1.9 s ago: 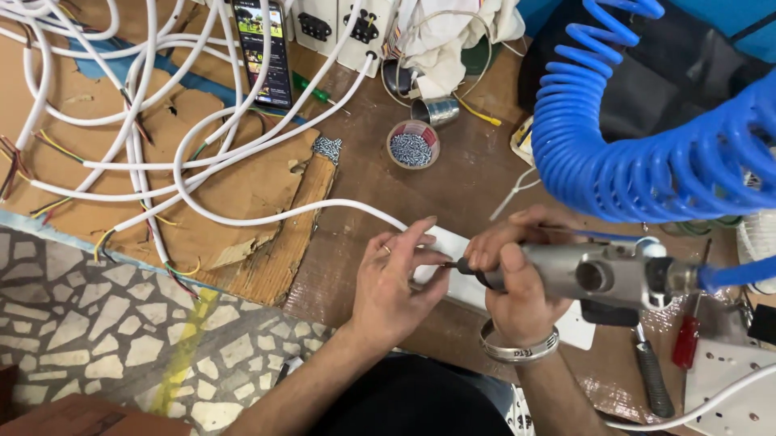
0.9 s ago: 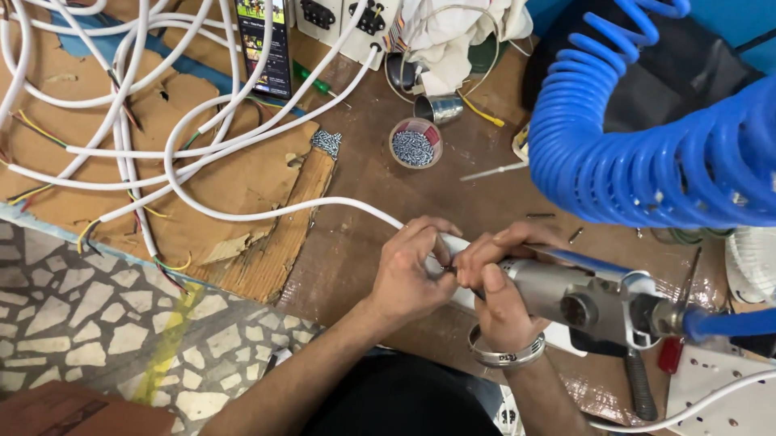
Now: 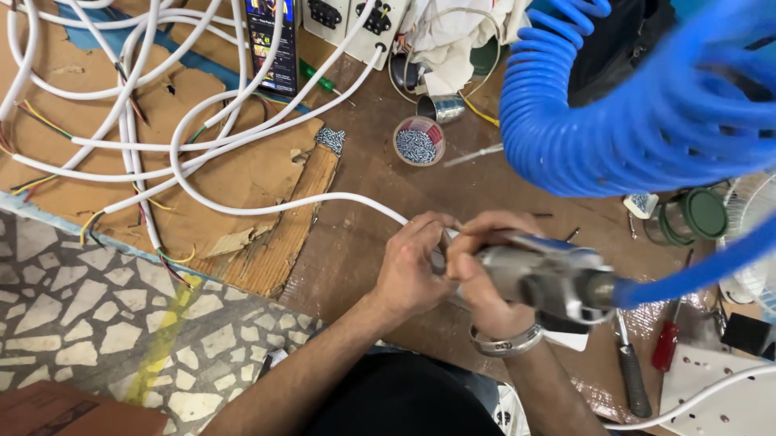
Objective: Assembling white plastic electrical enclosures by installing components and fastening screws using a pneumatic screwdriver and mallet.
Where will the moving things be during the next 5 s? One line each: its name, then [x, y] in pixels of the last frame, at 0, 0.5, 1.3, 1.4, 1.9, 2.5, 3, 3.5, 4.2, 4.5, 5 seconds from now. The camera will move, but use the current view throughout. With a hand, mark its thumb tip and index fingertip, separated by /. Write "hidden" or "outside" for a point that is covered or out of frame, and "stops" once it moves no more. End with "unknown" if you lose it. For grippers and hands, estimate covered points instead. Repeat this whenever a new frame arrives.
silver pneumatic screwdriver with blue coiled hose: [531, 279] [522, 248] [526, 245] [521, 244] [523, 246] [774, 347] outside outside outside outside outside
white electrical enclosure with power cord: [497, 288] [507, 291] [507, 291] [508, 291] [508, 290] [531, 305] stops
left hand: [467, 264]/[450, 243] [461, 261]/[452, 245] [461, 259]/[452, 242] [462, 258]/[451, 243] [462, 258]/[454, 238] [463, 210]/[466, 190] [428, 160]/[431, 159] [496, 166]/[496, 158] [616, 376]/[621, 368] [615, 376]/[618, 368] [640, 401]/[653, 370]
right hand: [458, 262]/[479, 225] [455, 246]/[470, 215] [457, 243]/[470, 219] [454, 243]/[468, 223] [459, 244]/[470, 223] [752, 326]/[722, 304] outside outside outside outside outside

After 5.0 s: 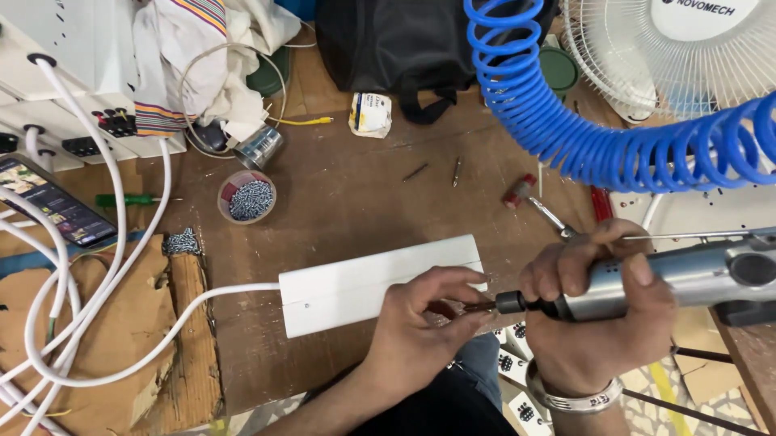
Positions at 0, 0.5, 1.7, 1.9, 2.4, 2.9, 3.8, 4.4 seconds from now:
silver pneumatic screwdriver with blue coiled hose: [664, 281] [676, 284] [564, 296] [548, 296] [559, 289] [553, 294] [546, 268] [642, 320]
white electrical enclosure with power cord: [381, 283] [381, 283] [377, 293] [376, 294] [379, 296] [382, 296] [381, 291] [387, 298]
left hand: [483, 318]/[481, 282] [470, 305]/[463, 267] [456, 283]/[454, 234] [456, 285]/[455, 234] [465, 309]/[459, 275] [461, 292]/[459, 279] stops
right hand: [653, 268]/[603, 256] [671, 267]/[624, 248] [512, 287]/[523, 246] [491, 283]/[512, 246] [499, 276]/[523, 242] [495, 279]/[522, 248] [487, 267]/[505, 259] [590, 297]/[614, 275]

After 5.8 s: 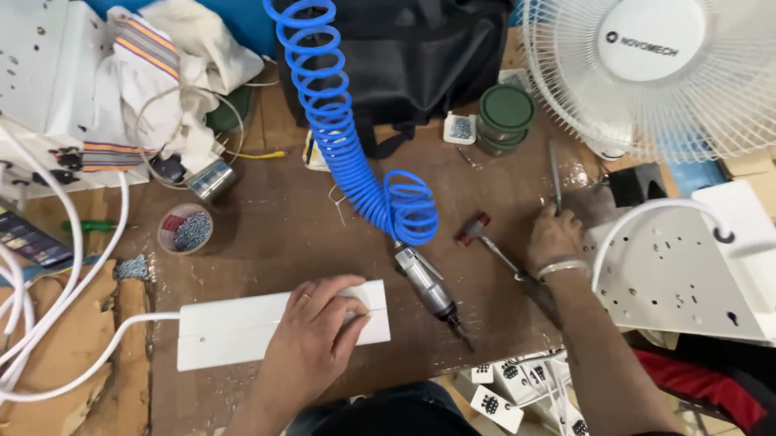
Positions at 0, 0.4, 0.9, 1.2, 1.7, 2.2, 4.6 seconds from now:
white electrical enclosure with power cord: [284, 326] [291, 330] [299, 328] [289, 327] [290, 331] [286, 332] [272, 338]
long red-handled screwdriver: [560, 216] [550, 256] [538, 262] [354, 256] [340, 269] [326, 280] [478, 284]
left hand: [365, 321]/[358, 315] [377, 334]/[365, 317] [381, 332]/[373, 319] [371, 330]/[365, 318] [371, 328]/[367, 318] [367, 329]/[367, 319] [141, 286]/[137, 255]
right hand: [541, 236]/[555, 206] [570, 277]/[580, 248] [702, 194]/[640, 218] [580, 182]/[461, 216] [584, 147]/[410, 218] [502, 124]/[432, 253] [541, 282]/[572, 261]

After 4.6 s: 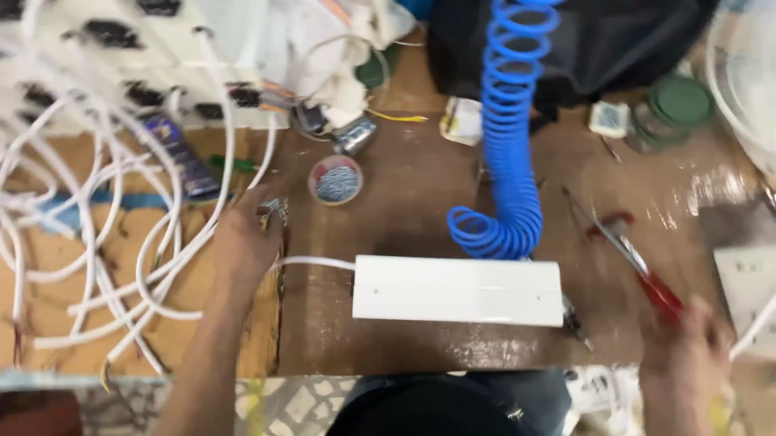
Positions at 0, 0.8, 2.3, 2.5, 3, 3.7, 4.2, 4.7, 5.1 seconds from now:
silver pneumatic screwdriver with blue coiled hose: [569, 314] [569, 314] [622, 306] [675, 305] [625, 297] [569, 351] [584, 323] [664, 331] outside
long red-handled screwdriver: [645, 276] [578, 254] stops
left hand: [285, 220]/[286, 189] [336, 189]/[337, 183] [530, 385]/[549, 387] [468, 356]/[480, 352] [449, 313]/[460, 311] [546, 330]/[563, 323] [579, 331]/[595, 316] [538, 286]/[549, 275] [495, 345]/[507, 339]
right hand: [703, 287]/[746, 271] [543, 308]/[563, 271] [691, 305]/[625, 277] [696, 299]/[668, 260] [657, 290]/[621, 271] [657, 335]/outside [568, 360]/[540, 319] [672, 341]/[621, 315] [762, 343]/[721, 300]

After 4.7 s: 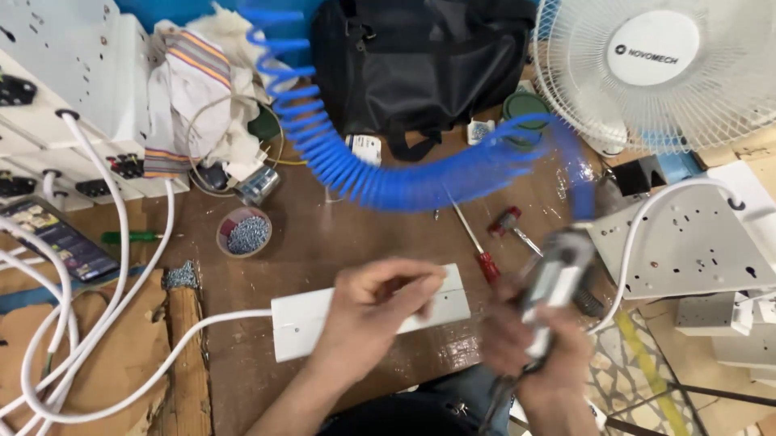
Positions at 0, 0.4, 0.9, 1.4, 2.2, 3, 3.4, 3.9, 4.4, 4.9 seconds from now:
silver pneumatic screwdriver with blue coiled hose: [546, 303] [609, 304] [602, 309] [604, 303] [565, 283] [519, 278] [519, 280] [504, 275] [513, 277] [501, 275]
left hand: [435, 291]/[442, 279] [424, 354]/[434, 345] [433, 349]/[442, 341] [432, 347]/[440, 337] [448, 313]/[438, 275] [444, 308]/[431, 254] [440, 311]/[429, 255] stops
right hand: [548, 309]/[512, 298] [593, 293]/[567, 267] [582, 298]/[561, 282] [584, 294]/[565, 278] [511, 277]/[530, 245] [457, 281]/[477, 245] [464, 283]/[478, 251] [449, 285]/[460, 249] [458, 285]/[469, 248] [446, 287]/[458, 260]

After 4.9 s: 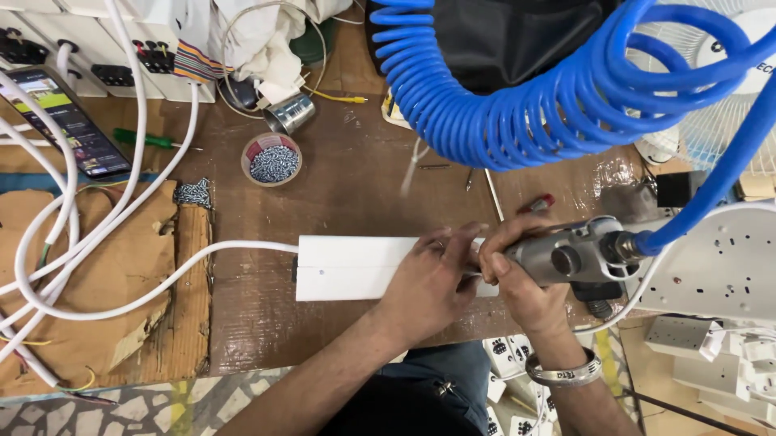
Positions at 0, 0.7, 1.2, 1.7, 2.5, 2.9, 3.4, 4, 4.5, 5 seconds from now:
silver pneumatic screwdriver with blue coiled hose: [558, 258] [565, 264] [567, 262] [546, 242] [546, 236] [555, 246] stops
white electrical enclosure with power cord: [396, 268] [396, 268] [395, 268] [389, 265] [392, 302] [402, 329] [402, 281] [418, 283] [437, 295] [383, 276]
left hand: [468, 282]/[479, 225] [470, 280]/[480, 225] [470, 280]/[481, 225] [464, 277]/[474, 222] [307, 356]/[322, 270] [291, 305]/[289, 337] [338, 316]/[312, 242] [351, 316]/[330, 239] [387, 341]/[381, 250] [324, 314]/[303, 251]
right hand: [492, 258]/[508, 234] [501, 266]/[516, 231] [506, 266]/[518, 230] [489, 253]/[489, 242] [531, 247]/[563, 231] [471, 287]/[452, 304] [448, 316]/[468, 253] [467, 318]/[498, 252] [490, 316]/[524, 276] [446, 308]/[477, 271]

